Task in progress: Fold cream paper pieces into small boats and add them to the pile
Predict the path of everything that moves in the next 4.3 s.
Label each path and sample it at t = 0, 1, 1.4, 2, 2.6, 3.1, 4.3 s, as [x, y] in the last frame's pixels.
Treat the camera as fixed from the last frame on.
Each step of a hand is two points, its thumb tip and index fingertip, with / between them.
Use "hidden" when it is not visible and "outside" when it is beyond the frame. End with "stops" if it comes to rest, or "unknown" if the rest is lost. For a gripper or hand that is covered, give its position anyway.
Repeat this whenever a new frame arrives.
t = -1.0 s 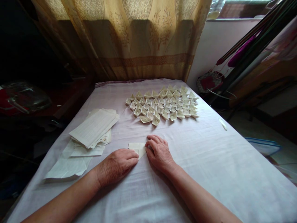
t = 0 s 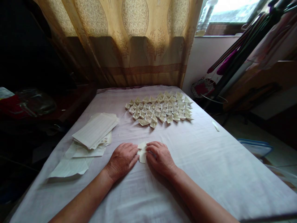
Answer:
left hand: [138, 155]/[139, 151] [132, 154]/[139, 149] [135, 160]/[140, 150] [137, 156]/[139, 152] [135, 153]/[135, 154] [133, 152]/[135, 150] [125, 156]/[134, 155]
right hand: [149, 153]/[145, 152] [153, 150]/[148, 149] [151, 152]/[147, 149] [146, 152]/[144, 153] [145, 149]/[146, 152] [145, 147]/[147, 150] [146, 146]/[145, 148]

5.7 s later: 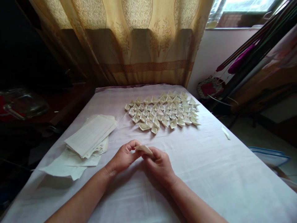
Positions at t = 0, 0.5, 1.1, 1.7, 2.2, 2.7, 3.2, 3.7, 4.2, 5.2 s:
small folded cream paper: [145, 150] [136, 162] stops
left hand: [145, 150]/[142, 153] [128, 163]/[130, 167] [126, 167]/[125, 170] [126, 163]/[123, 167] [126, 163]/[125, 161] [129, 164]/[128, 165] [136, 165]/[129, 163] [122, 165]/[124, 164] [132, 164]/[129, 159] [134, 163]/[133, 165]
right hand: [145, 156]/[142, 154] [142, 161]/[140, 163] [146, 166]/[144, 168] [146, 164]/[147, 168] [147, 163]/[143, 162] [139, 165]/[142, 165] [146, 164]/[147, 164] [146, 164]/[146, 164] [146, 164]/[146, 163] [144, 166]/[143, 167]

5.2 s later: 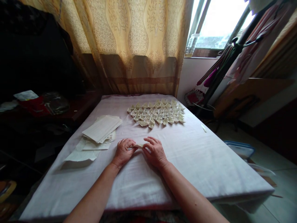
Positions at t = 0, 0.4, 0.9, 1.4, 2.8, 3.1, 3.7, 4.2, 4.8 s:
left hand: [136, 147]/[136, 148] [137, 148]/[139, 147] [138, 150]/[139, 148] [138, 149]/[138, 148] [136, 144]/[134, 135] [136, 144]/[134, 135] [138, 145]/[136, 146] [135, 144]/[132, 137] [134, 141]/[131, 141]

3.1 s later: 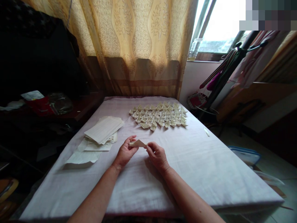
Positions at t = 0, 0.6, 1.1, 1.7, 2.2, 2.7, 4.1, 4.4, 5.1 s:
left hand: [138, 147]/[136, 138] [141, 148]/[138, 149] [137, 147]/[134, 140] [136, 144]/[133, 144] [136, 145]/[135, 143] [139, 146]/[137, 147] [136, 147]/[134, 145] [133, 148]/[133, 147] [133, 148]/[133, 149]

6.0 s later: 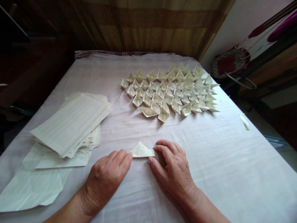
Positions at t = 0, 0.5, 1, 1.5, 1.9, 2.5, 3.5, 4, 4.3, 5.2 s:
small folded cream paper: [141, 151] [140, 150] [139, 151] [138, 149] [138, 148] [139, 146] [136, 150] [131, 154] [128, 157] [131, 164]
left hand: [124, 159]/[129, 160] [125, 160]/[131, 159] [125, 157]/[128, 160] [126, 153]/[128, 153] [124, 153]/[128, 152] [131, 149]/[130, 147] [129, 152]/[130, 153] [127, 155]/[132, 158] [140, 175]/[136, 157] [141, 183]/[138, 166]
right hand: [152, 157]/[154, 151] [153, 154]/[150, 153] [152, 156]/[147, 157] [148, 155]/[146, 155] [148, 153]/[147, 154] [152, 148]/[150, 150] [147, 156]/[139, 148] [142, 163]/[132, 159] [145, 165]/[130, 161] [139, 168]/[139, 168]

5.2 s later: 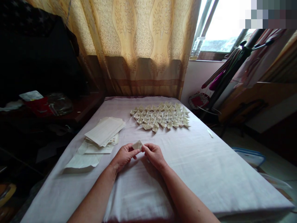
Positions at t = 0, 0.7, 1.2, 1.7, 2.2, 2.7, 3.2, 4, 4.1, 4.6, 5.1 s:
small folded cream paper: [138, 146] [138, 148] [140, 150] [139, 147] [139, 149] [137, 151] [135, 151] [137, 148] stops
left hand: [143, 150]/[141, 150] [143, 152]/[140, 151] [144, 155]/[140, 155] [141, 148]/[139, 150] [139, 145]/[138, 150] [138, 145]/[136, 150] [136, 143]/[135, 147] [139, 150]/[139, 148] [139, 150]/[138, 147] [138, 147]/[136, 149] [139, 147]/[136, 145]
right hand: [142, 146]/[142, 151] [141, 146]/[144, 150] [141, 144]/[144, 149] [139, 147]/[142, 150] [139, 147]/[143, 150] [138, 150]/[142, 152] [140, 148]/[140, 151] [141, 144]/[141, 147] [140, 144]/[140, 146] [141, 145]/[141, 146] [142, 145]/[143, 144]

